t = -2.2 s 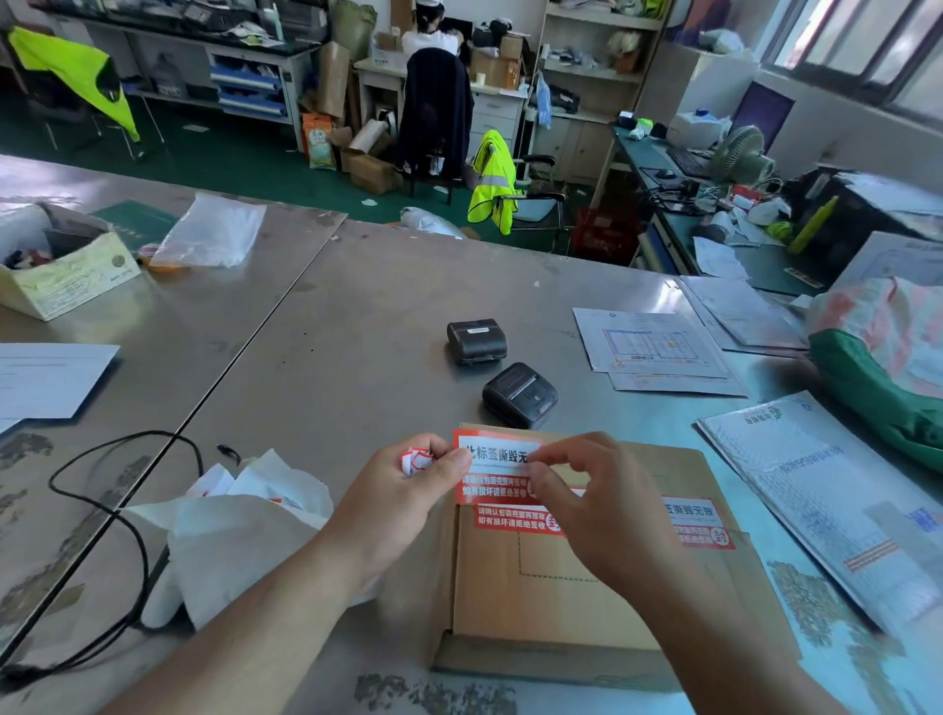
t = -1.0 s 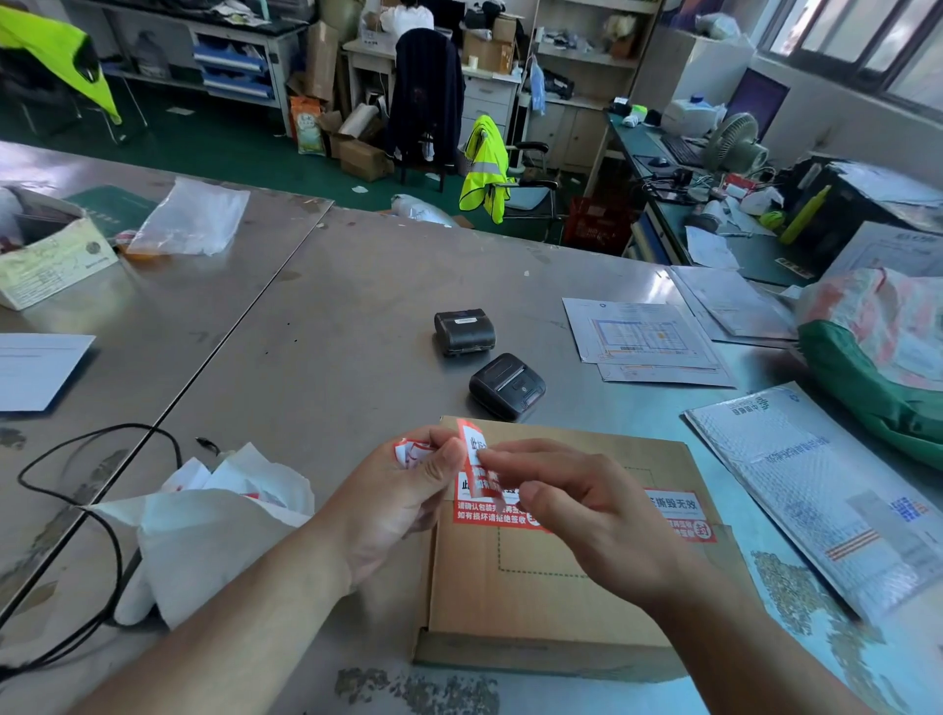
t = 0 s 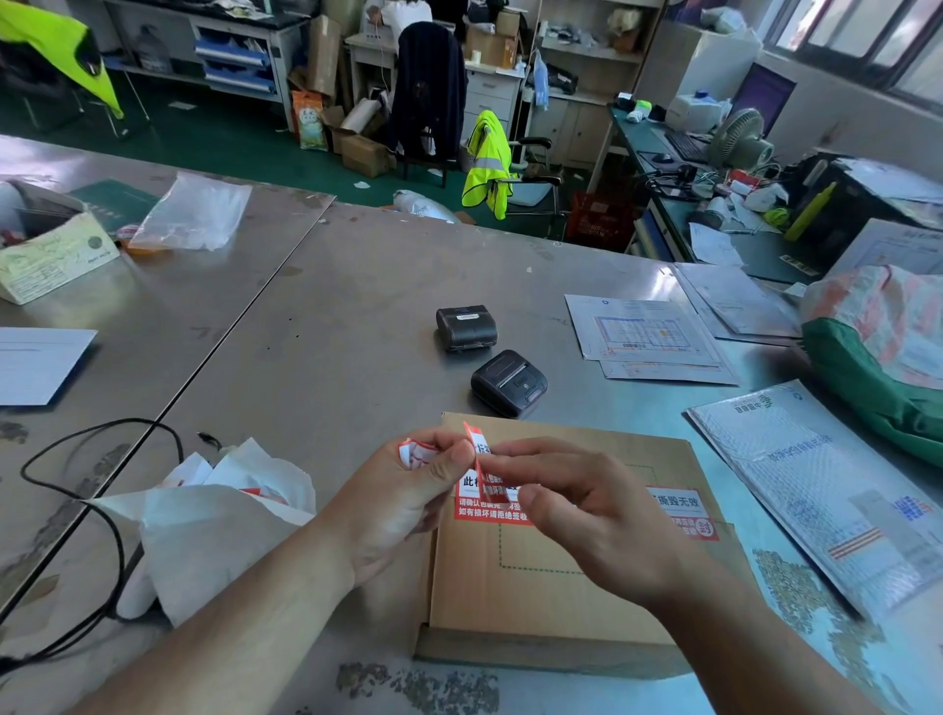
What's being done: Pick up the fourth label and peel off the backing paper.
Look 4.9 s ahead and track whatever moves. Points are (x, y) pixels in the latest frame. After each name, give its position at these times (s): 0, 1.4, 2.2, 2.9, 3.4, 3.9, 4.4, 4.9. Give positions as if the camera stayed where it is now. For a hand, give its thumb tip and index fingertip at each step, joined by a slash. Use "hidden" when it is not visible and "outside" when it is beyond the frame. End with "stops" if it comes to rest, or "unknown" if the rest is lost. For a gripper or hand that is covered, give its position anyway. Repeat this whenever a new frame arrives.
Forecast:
red and white seal label: (480, 460) (504, 461) (504, 463) (526, 471) (537, 474) (540, 477) (537, 485) (530, 467)
crumpled wad of backing paper: (415, 454) (445, 447) (456, 447) (480, 457) (492, 463) (494, 466) (490, 471) (460, 457)
left hand: (478, 451)/(484, 460) (495, 457)/(507, 457) (501, 456)/(509, 459) (526, 461)/(523, 470) (546, 459)/(529, 476) (548, 466)/(528, 475) (527, 482)/(523, 490) (504, 466)/(504, 482)
right hand: (526, 488)/(478, 462) (538, 483)/(502, 471) (533, 484)/(496, 478) (560, 426)/(515, 459) (552, 432)/(517, 464) (537, 444)/(516, 473) (547, 457)/(525, 476) (554, 460)/(540, 483)

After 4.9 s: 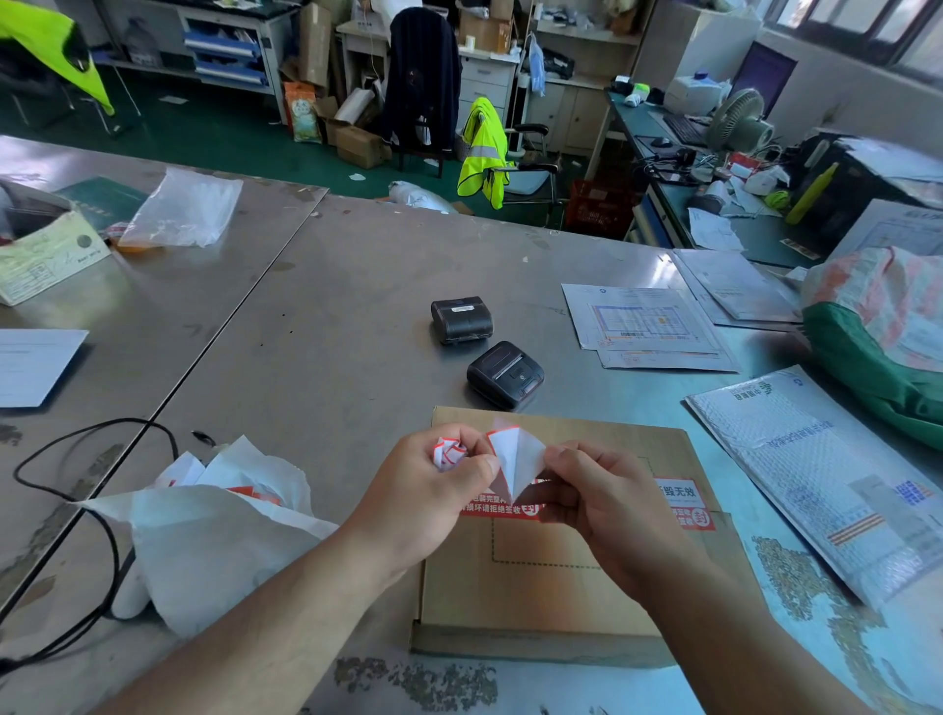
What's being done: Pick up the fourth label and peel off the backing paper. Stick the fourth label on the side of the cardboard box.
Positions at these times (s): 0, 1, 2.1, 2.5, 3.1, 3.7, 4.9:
red and white seal label: (520, 461) (506, 464) (508, 444) (485, 430) (424, 462) (416, 477) (423, 483)
crumpled wad of backing paper: (448, 453) (425, 436) (354, 427) (388, 467) (356, 462) (351, 465) (363, 466)
left hand: (493, 461)/(492, 477) (469, 440)/(476, 448) (388, 410)/(406, 401) (465, 491)/(435, 433) (412, 446)/(403, 456) (400, 445)/(402, 477) (410, 453)/(407, 481)
right hand: (545, 454)/(530, 477) (539, 454)/(530, 484) (544, 432)/(527, 406) (515, 430)/(496, 397) (461, 425)/(461, 436) (473, 436)/(472, 439) (438, 503)/(459, 463)

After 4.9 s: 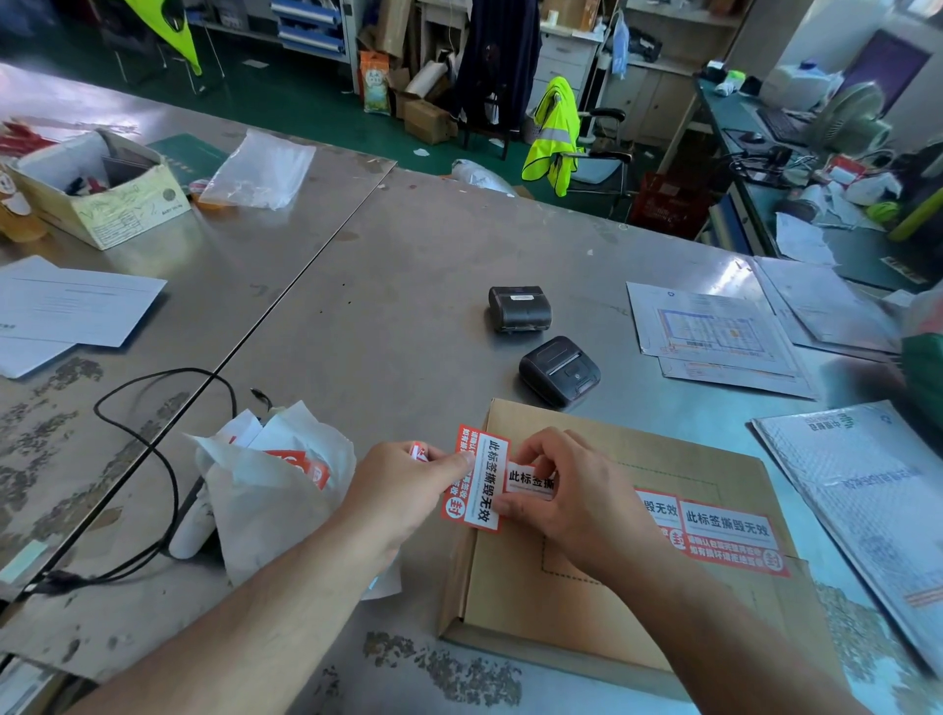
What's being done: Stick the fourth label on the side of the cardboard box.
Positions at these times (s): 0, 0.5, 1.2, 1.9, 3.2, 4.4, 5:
crumpled wad of backing paper: (418, 451) (416, 458) (415, 462) (424, 486) (444, 460) (428, 531) (425, 535)
left hand: (467, 444)/(460, 473) (464, 452)/(459, 482) (464, 445)/(461, 476) (469, 466)/(483, 492) (481, 423)/(491, 469) (467, 495)/(472, 541) (469, 497)/(479, 542)
right hand: (491, 501)/(517, 463) (489, 487)/(529, 469) (500, 429)/(536, 453) (500, 453)/(533, 467) (500, 449)/(533, 464) (484, 417)/(533, 441) (473, 523)/(520, 473)

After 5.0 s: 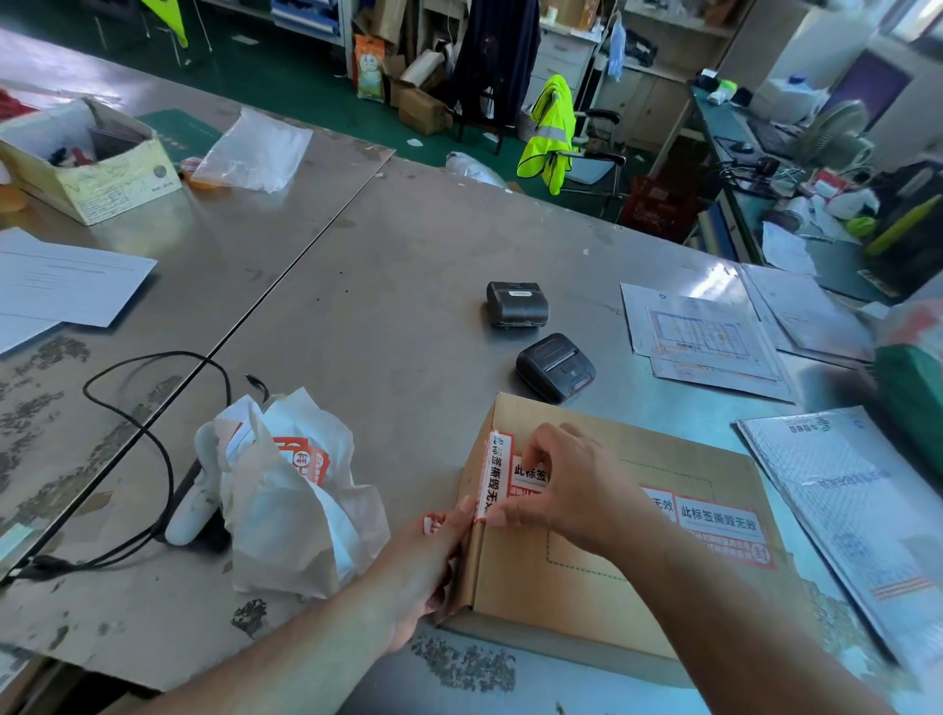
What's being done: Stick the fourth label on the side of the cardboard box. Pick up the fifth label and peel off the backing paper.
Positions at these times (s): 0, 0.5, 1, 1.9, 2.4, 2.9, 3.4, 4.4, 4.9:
red and white seal label: hidden hidden (866, 662) (767, 637) (800, 626) outside outside (930, 555) outside
crumpled wad of backing paper: (433, 523) (447, 455) (713, 490) (720, 526) (719, 524) (811, 538) (837, 555) (824, 535) (846, 535)
left hand: (478, 487)/(485, 531) (495, 435)/(492, 438) (783, 486)/(737, 465) (742, 517)/(738, 517) (742, 517)/(738, 505) (860, 527)/(841, 551) (889, 547)/(863, 575) (884, 521)/(866, 543) (922, 527)/(871, 529)
right hand: (482, 512)/(527, 465) (646, 466)/(655, 501) (831, 521)/(828, 558) (769, 625)/(802, 651) (805, 612)/(800, 642) (935, 564)/(911, 569) (914, 562)/(910, 575) (928, 576)/(854, 532) outside/(886, 532)

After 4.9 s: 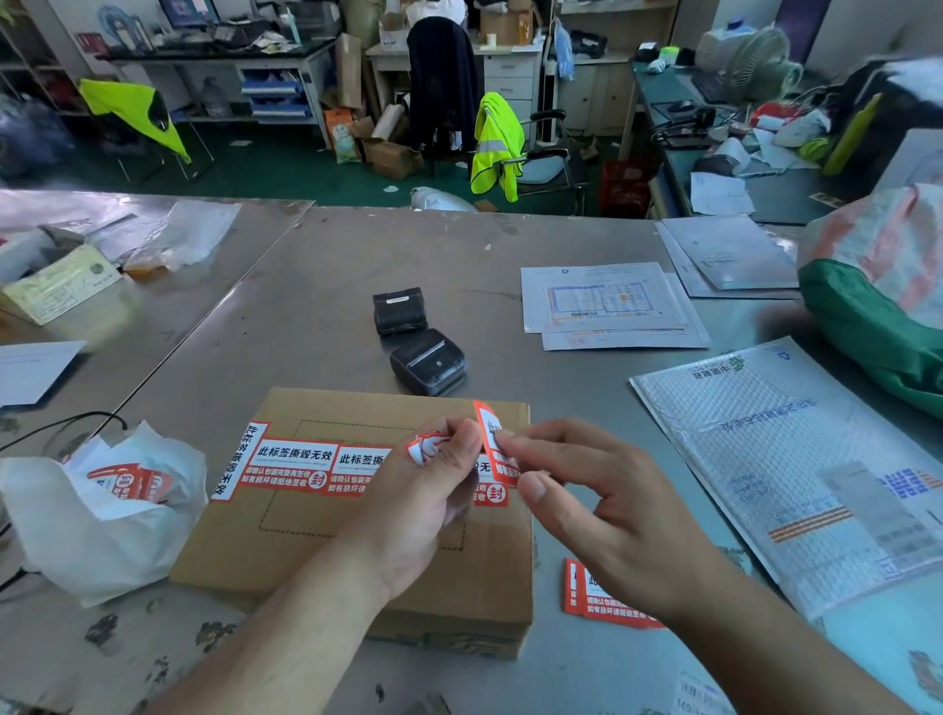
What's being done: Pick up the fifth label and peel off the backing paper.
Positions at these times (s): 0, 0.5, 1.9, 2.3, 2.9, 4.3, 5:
red and white seal label: (494, 444) (477, 453) (488, 468) (504, 468) (512, 482) (524, 502) (546, 501)
crumpled wad of backing paper: (426, 448) (420, 451) (424, 466) (445, 464) (463, 470) (471, 482) (491, 489)
left hand: (473, 424)/(501, 442) (478, 433)/(493, 446) (490, 467)/(492, 468) (500, 465)/(513, 475) (516, 466)/(516, 489) (522, 477)/(522, 506) (539, 485)/(531, 502)
right hand: (526, 470)/(496, 441) (510, 479)/(478, 452) (534, 468)/(491, 465) (542, 460)/(495, 476) (556, 470)/(506, 509) (590, 440)/(510, 487) (600, 441)/(521, 497)

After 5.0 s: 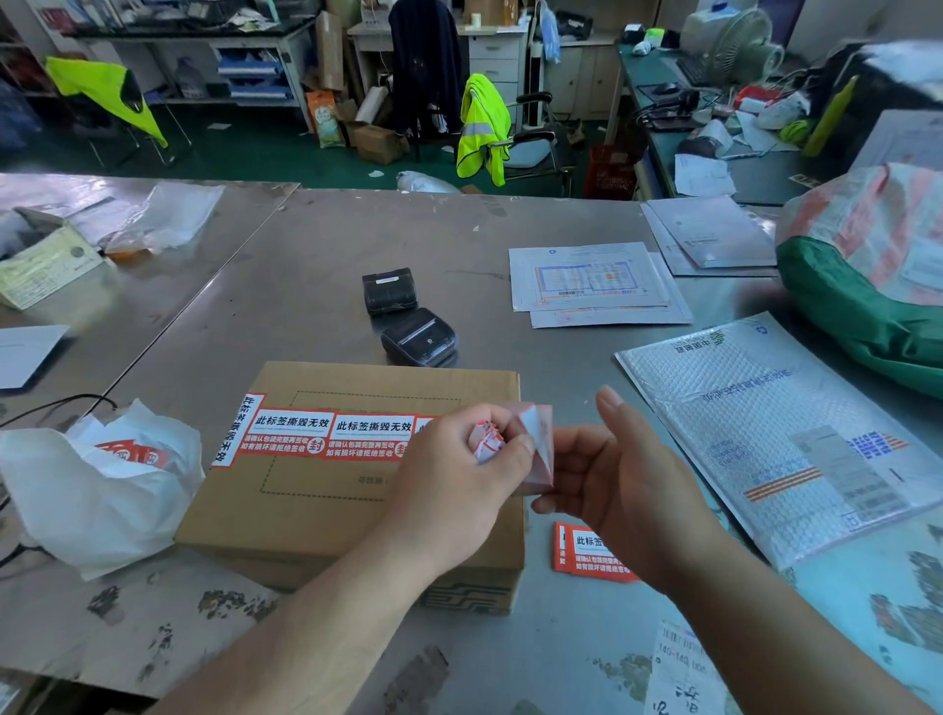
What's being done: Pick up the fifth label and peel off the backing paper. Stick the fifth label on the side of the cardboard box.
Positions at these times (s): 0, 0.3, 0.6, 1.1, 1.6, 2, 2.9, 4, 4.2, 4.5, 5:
red and white seal label: (536, 445) (546, 450) (550, 450) (540, 416) (496, 432) (486, 407) (479, 353) (481, 391) (480, 379) (505, 388) (515, 403)
crumpled wad of backing paper: (485, 441) (498, 450) (501, 448) (423, 422) (420, 422) (340, 403) (346, 379) (420, 393) (415, 386) (421, 385) (433, 394)
left hand: (530, 436)/(522, 452) (535, 445)/(532, 461) (540, 441)/(536, 459) (479, 423)/(476, 435) (492, 410)/(478, 423) (383, 389)/(385, 391) (382, 347)/(410, 351) (468, 382)/(465, 400) (468, 374)/(464, 398) (477, 381)/(465, 405) (487, 391)/(481, 418)
right hand: (586, 393)/(513, 448) (568, 407)/(517, 447) (557, 416)/(528, 463) (567, 406)/(564, 441) (514, 412)/(509, 451) (529, 399)/(522, 435) (515, 346)/(510, 374) (498, 440)/(522, 411) (495, 458)/(523, 412) (552, 359)/(526, 397) (544, 393)/(539, 424)

